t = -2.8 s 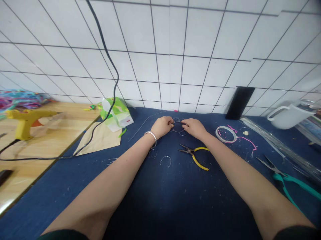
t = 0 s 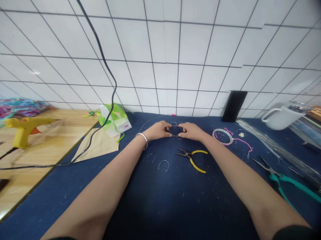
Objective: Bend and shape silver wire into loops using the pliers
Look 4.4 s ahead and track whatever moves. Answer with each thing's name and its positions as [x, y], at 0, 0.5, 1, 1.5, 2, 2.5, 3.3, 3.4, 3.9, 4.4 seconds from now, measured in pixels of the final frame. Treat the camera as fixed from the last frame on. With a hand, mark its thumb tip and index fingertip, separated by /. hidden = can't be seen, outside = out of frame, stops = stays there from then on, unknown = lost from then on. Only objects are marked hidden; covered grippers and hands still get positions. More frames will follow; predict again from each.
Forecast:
left hand: [171, 135]/[173, 127] [172, 135]/[173, 128] [173, 135]/[173, 129] [172, 130]/[172, 128] [172, 131]/[173, 128] [170, 127]/[171, 127] [173, 132]/[170, 134] [173, 133]/[170, 134] [174, 135]/[172, 136] [178, 117]/[181, 121]
right hand: [180, 136]/[178, 127] [180, 136]/[178, 127] [180, 135]/[179, 128] [179, 132]/[181, 127] [184, 131]/[183, 127] [184, 131]/[183, 127] [183, 132]/[183, 129] [183, 132]/[182, 130] [182, 132]/[181, 130] [188, 116]/[184, 118]

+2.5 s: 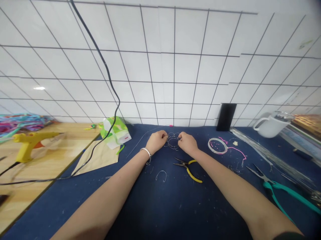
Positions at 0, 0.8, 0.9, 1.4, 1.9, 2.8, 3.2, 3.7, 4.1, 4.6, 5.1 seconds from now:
left hand: [167, 137]/[168, 138] [170, 143]/[168, 145] [170, 143]/[167, 145] [171, 145]/[169, 146] [173, 130]/[176, 132] [188, 196]/[192, 201] [187, 195]/[193, 198] [188, 197]/[193, 199] [188, 197]/[193, 198] [188, 199]/[192, 200] [184, 190]/[187, 192]
right hand: [181, 141]/[180, 138] [179, 142]/[179, 140] [179, 142]/[179, 140] [179, 142]/[177, 140] [183, 127]/[180, 129] [202, 199]/[195, 201] [198, 195]/[198, 200] [197, 198]/[197, 199] [198, 198]/[199, 199] [198, 199]/[200, 199] [197, 194]/[193, 190]

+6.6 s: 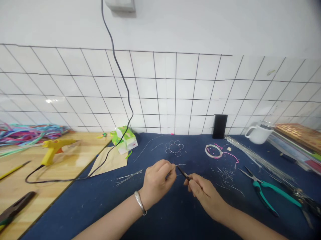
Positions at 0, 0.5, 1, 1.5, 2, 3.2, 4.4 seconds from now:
yellow-handled pliers: [189, 179] [191, 177] [190, 178] [190, 179] [192, 178] [197, 173] [196, 180]
left hand: [172, 168]/[173, 172] [176, 169]/[177, 173] [178, 170]/[178, 175] [179, 171]/[179, 175] [179, 171]/[179, 176] [176, 167]/[174, 174] [174, 165]/[174, 170]
right hand: [191, 181]/[189, 190] [193, 180]/[191, 187] [192, 180]/[189, 189] [192, 181]/[189, 189] [193, 181]/[191, 187] [197, 178]/[200, 177] [197, 185]/[198, 183]

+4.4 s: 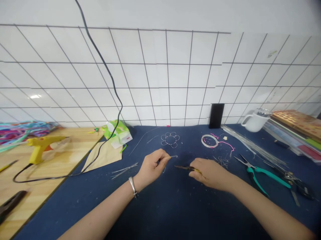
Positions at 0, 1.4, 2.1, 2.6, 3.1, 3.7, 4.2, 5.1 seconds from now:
yellow-handled pliers: [192, 169] [189, 179] stops
large silver wire loop: [170, 161] [181, 168] [180, 173] [180, 172] [182, 175] [182, 177] [185, 183] [185, 186]
left hand: [168, 157]/[168, 162] [180, 165]/[177, 170] [179, 167]/[177, 173] [178, 165]/[176, 171] [177, 166]/[176, 173] [174, 170]/[176, 174] [179, 173]/[183, 174] [176, 176]/[184, 179]
right hand: [192, 174]/[193, 173] [191, 163]/[190, 167] [222, 143]/[221, 144] [210, 141]/[210, 137] [204, 137]/[205, 139] [182, 164]/[185, 168] [187, 170]/[185, 170] [186, 172]/[182, 171]

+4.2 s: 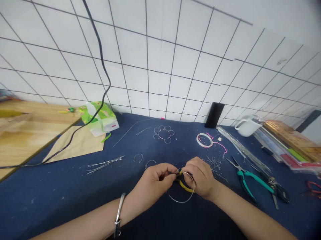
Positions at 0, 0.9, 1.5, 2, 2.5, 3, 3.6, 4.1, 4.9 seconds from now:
large silver wire loop: [182, 187] [181, 191] [178, 189] [177, 191] [176, 194] [174, 188] [183, 163] stops
left hand: [176, 175]/[179, 176] [172, 179]/[180, 182] [174, 177]/[178, 176] [177, 174]/[178, 181] [169, 178]/[171, 184] [168, 175]/[170, 179] [183, 157]/[182, 161] [180, 158]/[180, 160] [179, 160]/[179, 162]
right hand: [185, 172]/[183, 172] [183, 174]/[179, 173] [182, 174]/[180, 175] [181, 177]/[180, 177] [180, 180]/[177, 177] [178, 173]/[175, 176] [188, 157]/[185, 154] [185, 156]/[184, 154] [187, 158]/[184, 161]

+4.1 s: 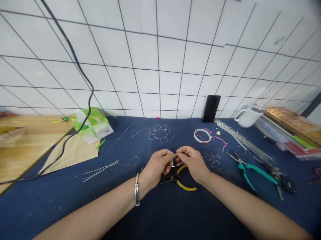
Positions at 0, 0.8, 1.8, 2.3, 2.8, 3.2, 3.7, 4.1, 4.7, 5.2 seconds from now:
large silver wire loop: [176, 161] [177, 160] [164, 164] [166, 167] [168, 168] [167, 166] [168, 166] [175, 175] [178, 178] [178, 176]
left hand: [174, 157]/[174, 160] [173, 160]/[174, 161] [166, 151]/[165, 156] [167, 155]/[167, 159] [167, 156]/[168, 160] [167, 155]/[168, 158] [167, 156]/[169, 160] [173, 163]/[174, 167] [175, 162]/[175, 168] [175, 161]/[175, 168]
right hand: [179, 155]/[178, 153] [181, 157]/[179, 160] [184, 170]/[183, 173] [181, 176]/[181, 178] [187, 172]/[185, 174] [178, 177]/[181, 179] [183, 162]/[183, 165] [183, 157]/[185, 161] stops

